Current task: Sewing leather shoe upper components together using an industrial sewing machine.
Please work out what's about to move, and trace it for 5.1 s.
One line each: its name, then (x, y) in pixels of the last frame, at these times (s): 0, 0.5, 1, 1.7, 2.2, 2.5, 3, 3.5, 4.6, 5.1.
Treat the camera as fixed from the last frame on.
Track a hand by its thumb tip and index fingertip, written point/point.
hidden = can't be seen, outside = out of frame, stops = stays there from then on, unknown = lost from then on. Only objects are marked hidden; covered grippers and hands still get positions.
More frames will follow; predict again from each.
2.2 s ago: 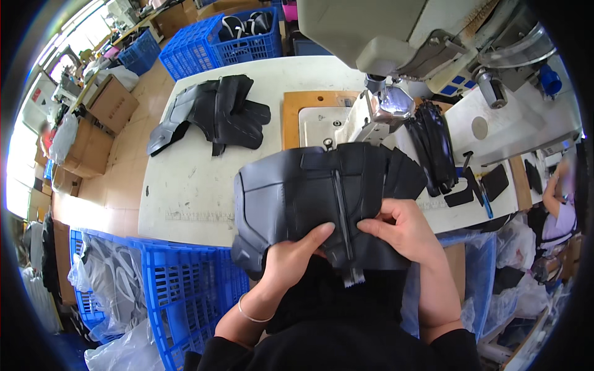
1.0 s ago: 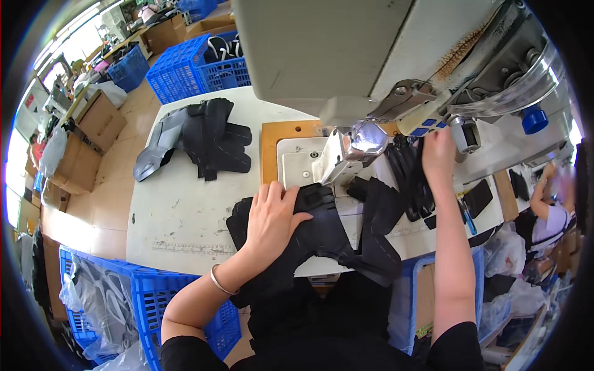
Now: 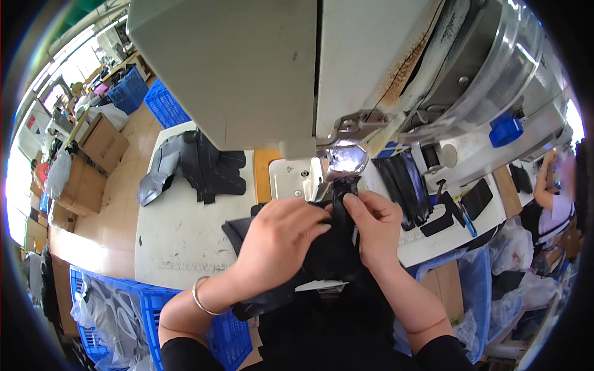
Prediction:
black leather shoe upper: (320, 249) (316, 231) (311, 228) (309, 221) (309, 221) (311, 221) (310, 220) (316, 219) (314, 218) (318, 215)
narrow black strip: (342, 218) (356, 227) (349, 224) (347, 220) (344, 218) (346, 219) (345, 218) (352, 211) (352, 210) (355, 219)
left hand: (319, 229)/(323, 217) (324, 183)/(316, 176) (323, 174)/(314, 167) (327, 160)/(323, 151) (324, 161)/(320, 158) (326, 167)/(319, 163) (323, 169)/(316, 162) (326, 175)/(321, 157) (329, 171)/(326, 152) (313, 176)/(310, 145)
right hand: (347, 198)/(342, 205) (345, 190)/(349, 207) (344, 184)/(356, 209) (342, 175)/(354, 201) (340, 175)/(356, 202) (341, 175)/(357, 202) (341, 177)/(354, 197) (355, 161)/(361, 155) (349, 185)/(351, 161) (347, 179)/(351, 190)

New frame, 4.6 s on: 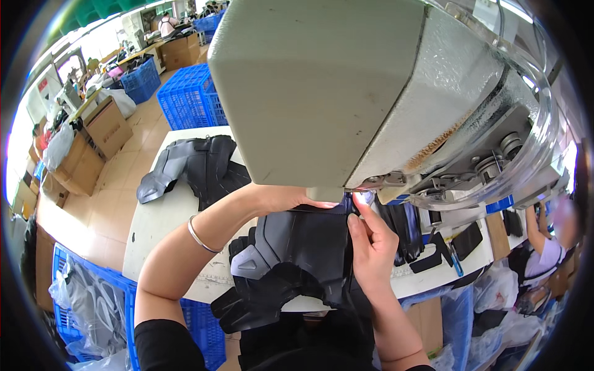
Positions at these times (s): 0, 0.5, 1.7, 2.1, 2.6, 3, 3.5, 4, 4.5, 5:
black leather shoe upper: (314, 246) (319, 244) (331, 249) (335, 243) (328, 212) (322, 211) (326, 208) (336, 224) (335, 238) (336, 228)
narrow black strip: (351, 243) (353, 252) (356, 257) (355, 257) (354, 254) (351, 253) (351, 245) (351, 230) (350, 216) (347, 217)
left hand: (334, 205)/(333, 185) (319, 206)/(319, 177) (324, 234)/(335, 211) (325, 219)/(332, 203) (328, 245)/(336, 236) (328, 246)/(336, 238) (329, 246)/(337, 239) (327, 239)/(335, 232) (325, 225)/(334, 216) (319, 215)/(328, 211)
right hand: (351, 219)/(356, 197) (351, 214)/(352, 224) (348, 242)/(359, 264) (348, 234)/(352, 255) (351, 249)/(338, 253) (349, 248)/(338, 257) (350, 247)/(342, 262) (348, 238)/(339, 252) (348, 226)/(334, 231) (367, 227)/(363, 237)

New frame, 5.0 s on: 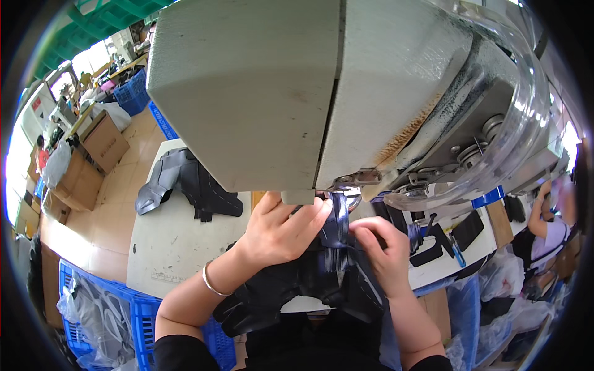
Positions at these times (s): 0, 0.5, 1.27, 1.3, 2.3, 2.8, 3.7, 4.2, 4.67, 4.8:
black leather shoe upper: (329, 227) (335, 224) (363, 222) (364, 222) (364, 221) (362, 220) (357, 219) stops
narrow black strip: (341, 215) (342, 210) (345, 211) (345, 211) (343, 210) (340, 210) (342, 207) (338, 219) (344, 205) (349, 205)
left hand: (312, 215)/(319, 211) (312, 216)/(322, 204) (318, 227)/(326, 219) (318, 227)/(326, 219) (313, 218)/(325, 213) (313, 224)/(326, 211) (315, 226)/(328, 214) (316, 221)/(323, 207) (315, 231)/(330, 221) (317, 231)/(327, 222)
right hand: (361, 224)/(358, 234) (374, 237)/(364, 231) (345, 239)/(352, 224) (344, 240)/(351, 226) (343, 234)/(343, 218) (343, 229)/(344, 210) (350, 236)/(350, 213) (342, 233)/(341, 227) (400, 222)/(377, 215) (389, 220)/(373, 215)

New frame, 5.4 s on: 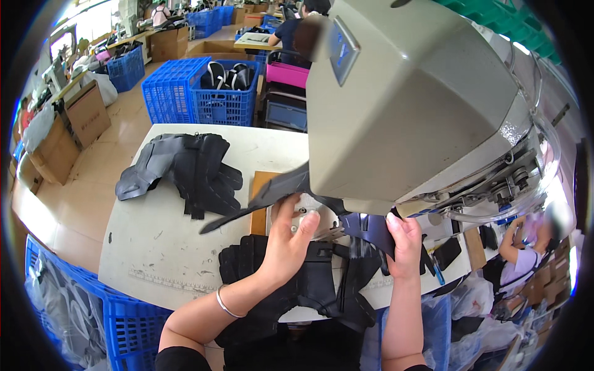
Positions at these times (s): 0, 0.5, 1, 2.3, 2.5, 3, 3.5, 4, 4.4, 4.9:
black leather shoe upper: (325, 199) (293, 175) (285, 172) (269, 175) (266, 174) (275, 174) (279, 177) (273, 174) (266, 177) (254, 186)
left hand: (314, 209)/(307, 197) (299, 193)/(320, 190) (300, 195)/(317, 202) (288, 196)/(305, 208) (289, 196)/(307, 208) (294, 199)/(315, 211) (295, 200)/(316, 217) (294, 199)/(314, 218) (291, 200)/(309, 220) (287, 200)/(305, 218)
right hand: (387, 217)/(384, 210) (395, 223)/(391, 210) (398, 230)/(404, 209) (392, 236)/(394, 217) (388, 236)/(389, 217) (405, 244)/(395, 220) (410, 245)/(403, 221) (398, 245)/(403, 229) (398, 249)/(407, 232) (391, 251)/(401, 235)

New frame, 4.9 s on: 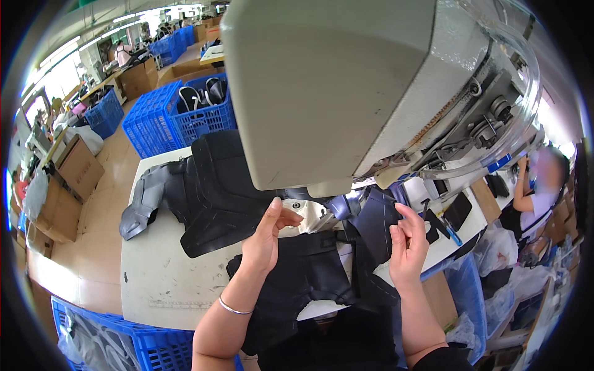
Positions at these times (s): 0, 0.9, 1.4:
black leather shoe upper: (237, 195) (346, 211) (356, 212)
left hand: (273, 200)/(296, 213) (322, 219)/(331, 211) (320, 221)/(330, 212)
right hand: (392, 226)/(398, 207) (378, 245)/(365, 237) (380, 229)/(371, 201)

